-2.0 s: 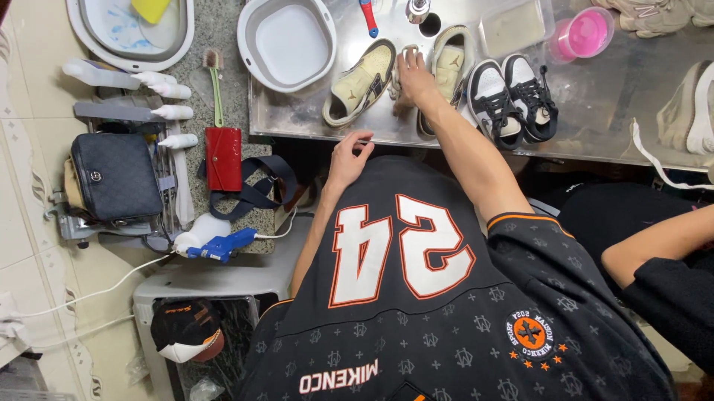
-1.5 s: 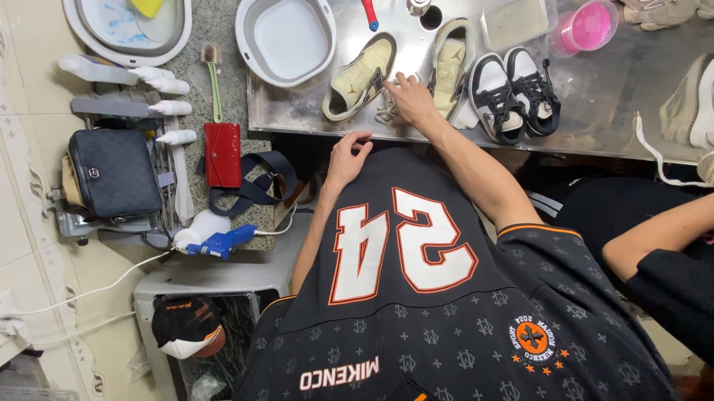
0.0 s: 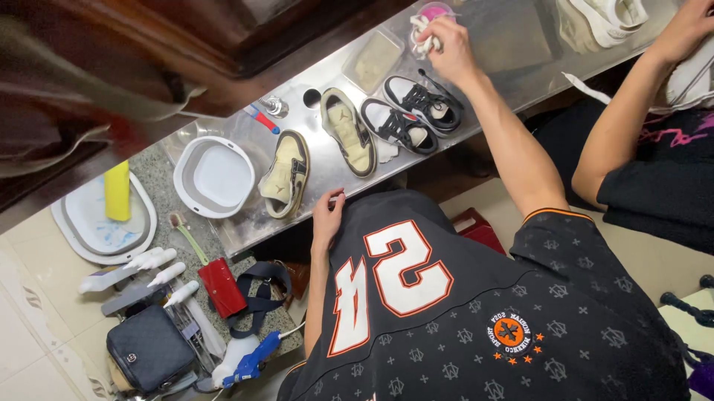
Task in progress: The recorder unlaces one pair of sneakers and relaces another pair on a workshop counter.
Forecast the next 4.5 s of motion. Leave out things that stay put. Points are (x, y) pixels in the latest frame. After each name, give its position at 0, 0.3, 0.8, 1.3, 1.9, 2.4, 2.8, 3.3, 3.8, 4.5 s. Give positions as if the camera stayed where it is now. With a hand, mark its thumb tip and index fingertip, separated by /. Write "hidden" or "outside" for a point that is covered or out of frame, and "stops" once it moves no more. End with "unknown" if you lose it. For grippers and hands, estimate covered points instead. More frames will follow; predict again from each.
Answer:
bundle of white shoelaces: (423, 36) (440, 17) (435, 22) (431, 27) (442, 8) (400, 54) stops
cream Jordan sneaker: (286, 174) (286, 174) (286, 174) (286, 174) (286, 174) (286, 174) (258, 195) (250, 201) (245, 198) (245, 198)
cream Jordan sneaker: (348, 133) (348, 133) (348, 133) (348, 133) (348, 133) (334, 147) (301, 174) (282, 179) (267, 176) (267, 176)
black and white sneaker: (398, 127) (398, 127) (398, 127) (398, 127) (398, 127) (379, 142) (379, 141) (336, 163) (324, 158) (327, 153)
black shoelace: (394, 125) (394, 125) (394, 125) (394, 125) (394, 125) (377, 144) (377, 142) (334, 166) (327, 166) (343, 132)
left hand: (342, 195)/(341, 188) (347, 188)/(347, 182) (350, 175)/(351, 172) (353, 170)/(355, 167) (354, 178)/(354, 174) (329, 147)/(308, 137) (287, 167)/(280, 155) (275, 174)/(261, 163) (331, 174)/(322, 161) (327, 156)/(324, 154)
right hand: (426, 46)/(420, 38) (442, 9)/outside (438, 13)/(443, 1) (441, 16)/(434, 8) (441, 32)/(436, 27) (397, 147)/(401, 135) (405, 139)/(401, 132) (350, 145)/(338, 144) (342, 150)/(330, 137) (393, 98)/(395, 100)

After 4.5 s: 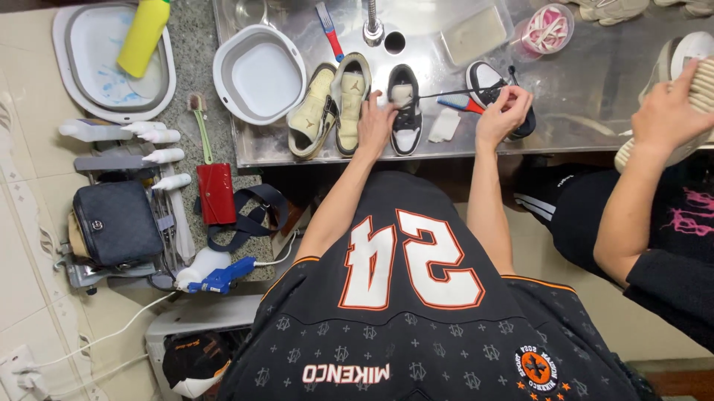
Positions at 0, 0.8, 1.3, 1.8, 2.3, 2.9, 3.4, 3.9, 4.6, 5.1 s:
black and white sneaker: (404, 109) (398, 110) (400, 108) (396, 116) (390, 115) (388, 117) (386, 116) (387, 114) (388, 109) (387, 107)
black shoelace: (437, 96) (396, 111) (401, 112) (396, 116) (389, 120) (384, 120) (372, 116) (378, 114) (379, 111) (389, 111)
left hand: (396, 112)/(394, 108) (379, 111)/(380, 100) (394, 117)/(393, 97) (401, 112)/(394, 107) (379, 96)/(377, 99) (368, 104)/(369, 113) (343, 107)/(349, 105) (389, 129)/(382, 100) (388, 124)/(381, 95) (389, 124)/(379, 94)
right hand: (498, 86)/(499, 89) (400, 115)/(398, 105) (405, 96)/(406, 101) (403, 117)/(404, 101) (398, 112)/(408, 102) (399, 113)/(408, 104) (393, 113)/(400, 105) (386, 114)/(388, 112) (380, 105)/(379, 108) (404, 103)/(400, 112)

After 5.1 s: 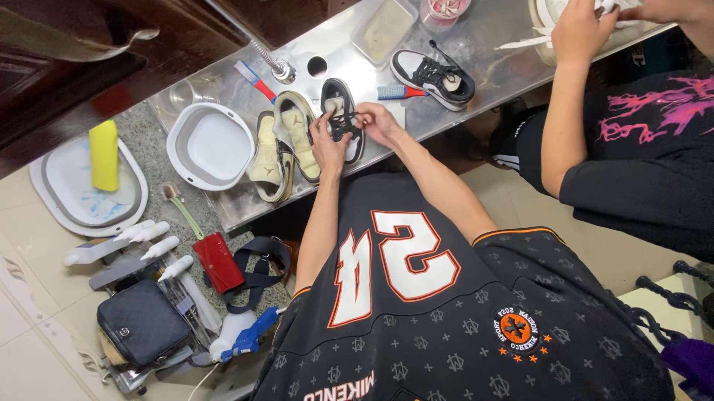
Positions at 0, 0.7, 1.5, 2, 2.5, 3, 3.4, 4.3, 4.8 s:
black shoelace: (345, 123) (348, 129) (335, 135) (357, 129) (347, 133) (347, 120) (340, 129) (344, 127) (349, 125)
left hand: (350, 134)/(328, 112) (337, 127)/(335, 117) (331, 134)/(333, 125) (338, 138)/(338, 124) (342, 118)/(339, 113) (335, 114)/(333, 115) (330, 124)/(324, 120) (343, 121)/(334, 115) (341, 124)/(331, 118)
right hand: (354, 110)/(354, 120) (358, 121)/(359, 130) (333, 129)/(316, 112) (372, 124)/(373, 115) (346, 119)/(335, 107) (339, 120)/(349, 112) (343, 129)/(348, 122) (346, 110)/(345, 115) (366, 102)/(367, 110)

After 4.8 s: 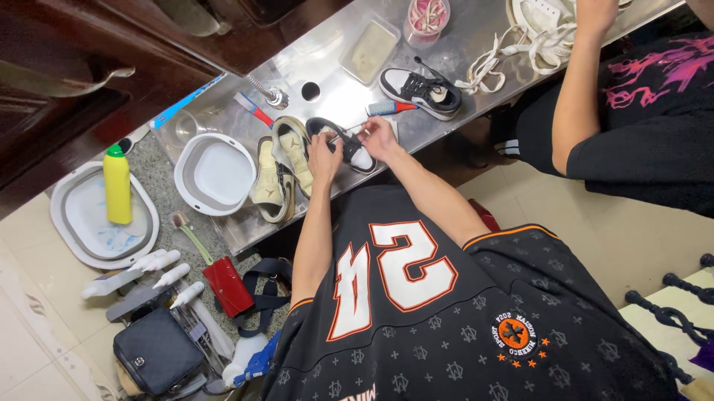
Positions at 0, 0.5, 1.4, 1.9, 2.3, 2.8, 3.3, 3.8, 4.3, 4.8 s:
black shoelace: (350, 143) (354, 148) (365, 136) (365, 136) (365, 136) (349, 143) (343, 144) (388, 121) (351, 144) (351, 150)
right hand: (365, 119)/(367, 126) (371, 124)/(368, 131) (330, 375)/(344, 368) outside (519, 21)/(526, 31) (350, 128)/(347, 126) (347, 143)/(346, 137) (349, 143)/(340, 141) (344, 129)/(344, 135) (336, 133)/(338, 142)

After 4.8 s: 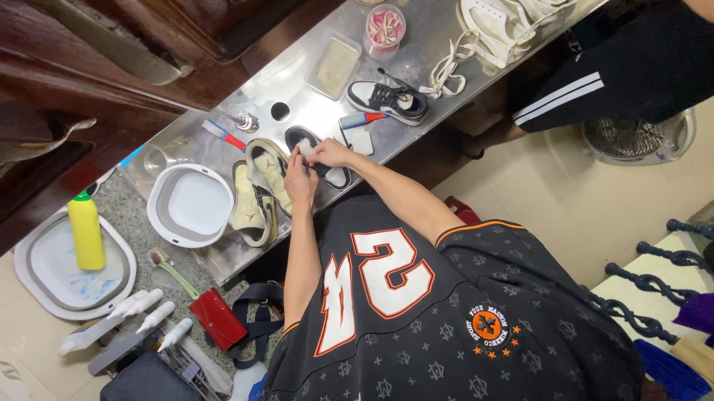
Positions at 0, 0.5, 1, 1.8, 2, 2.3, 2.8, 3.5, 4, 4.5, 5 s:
black and white sneaker: (318, 157) (315, 158) (317, 152) (313, 157) (312, 156) (310, 154) (304, 157) (308, 160) (301, 160) (301, 156) (304, 161)
black shoelace: (324, 166) (326, 149) (346, 145) (320, 159) (313, 159) (313, 158) (281, 167) (287, 180) (304, 151) (308, 161) (319, 152)
left hand: (309, 167)/(305, 159) (310, 171)/(302, 164) (314, 165)/(305, 157) (315, 153)/(311, 165) (298, 153)/(303, 158) (304, 155)/(311, 162) (251, 181)/(261, 184) (275, 192)/(278, 190) (311, 165)/(303, 162) (308, 174)/(293, 158) (308, 175)/(291, 163)
right hand: (306, 151)/(310, 159) (332, 123)/(336, 130) (366, 119)/(363, 120) (321, 162)/(307, 150) (320, 163)/(305, 147) (321, 162)/(307, 147) (328, 161)/(311, 143) (324, 166)/(310, 152) (301, 135)/(306, 133) (309, 169)/(302, 163) (342, 117)/(348, 134)

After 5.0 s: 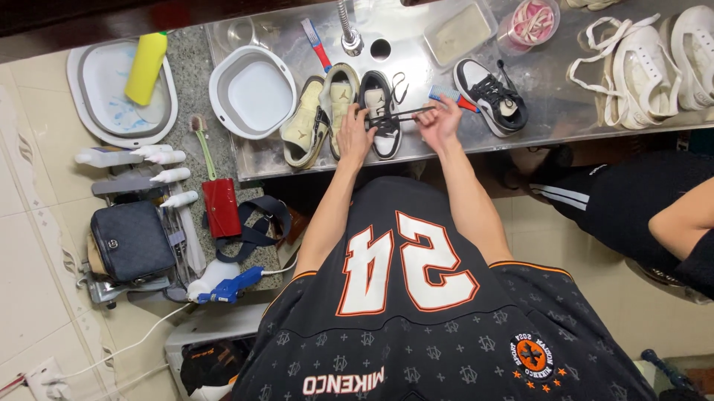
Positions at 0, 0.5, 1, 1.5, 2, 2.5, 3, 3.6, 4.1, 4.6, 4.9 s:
black shoelace: (402, 115) (409, 108) (422, 118) (428, 117) (438, 126) (454, 125) (450, 129) (392, 115) stops
left hand: (375, 130)/(367, 109) (370, 131)/(374, 109) (376, 125)/(372, 113) (375, 123)/(372, 115) (385, 123)/(381, 111) (383, 124)/(376, 113) (384, 117)/(377, 114) (383, 117)/(379, 117) (381, 119)/(379, 109) (375, 111)/(373, 105) (379, 106)/(372, 92)
right hand: (443, 94)/(439, 113) (428, 113)/(424, 118) (464, 113)/(458, 118) (485, 109)/(481, 113) (481, 121)/(502, 100) (386, 112)/(374, 90) (400, 121)/(385, 108) (392, 121)/(383, 109) (393, 116)/(394, 109) (384, 119)/(397, 122) (390, 120)/(395, 110)

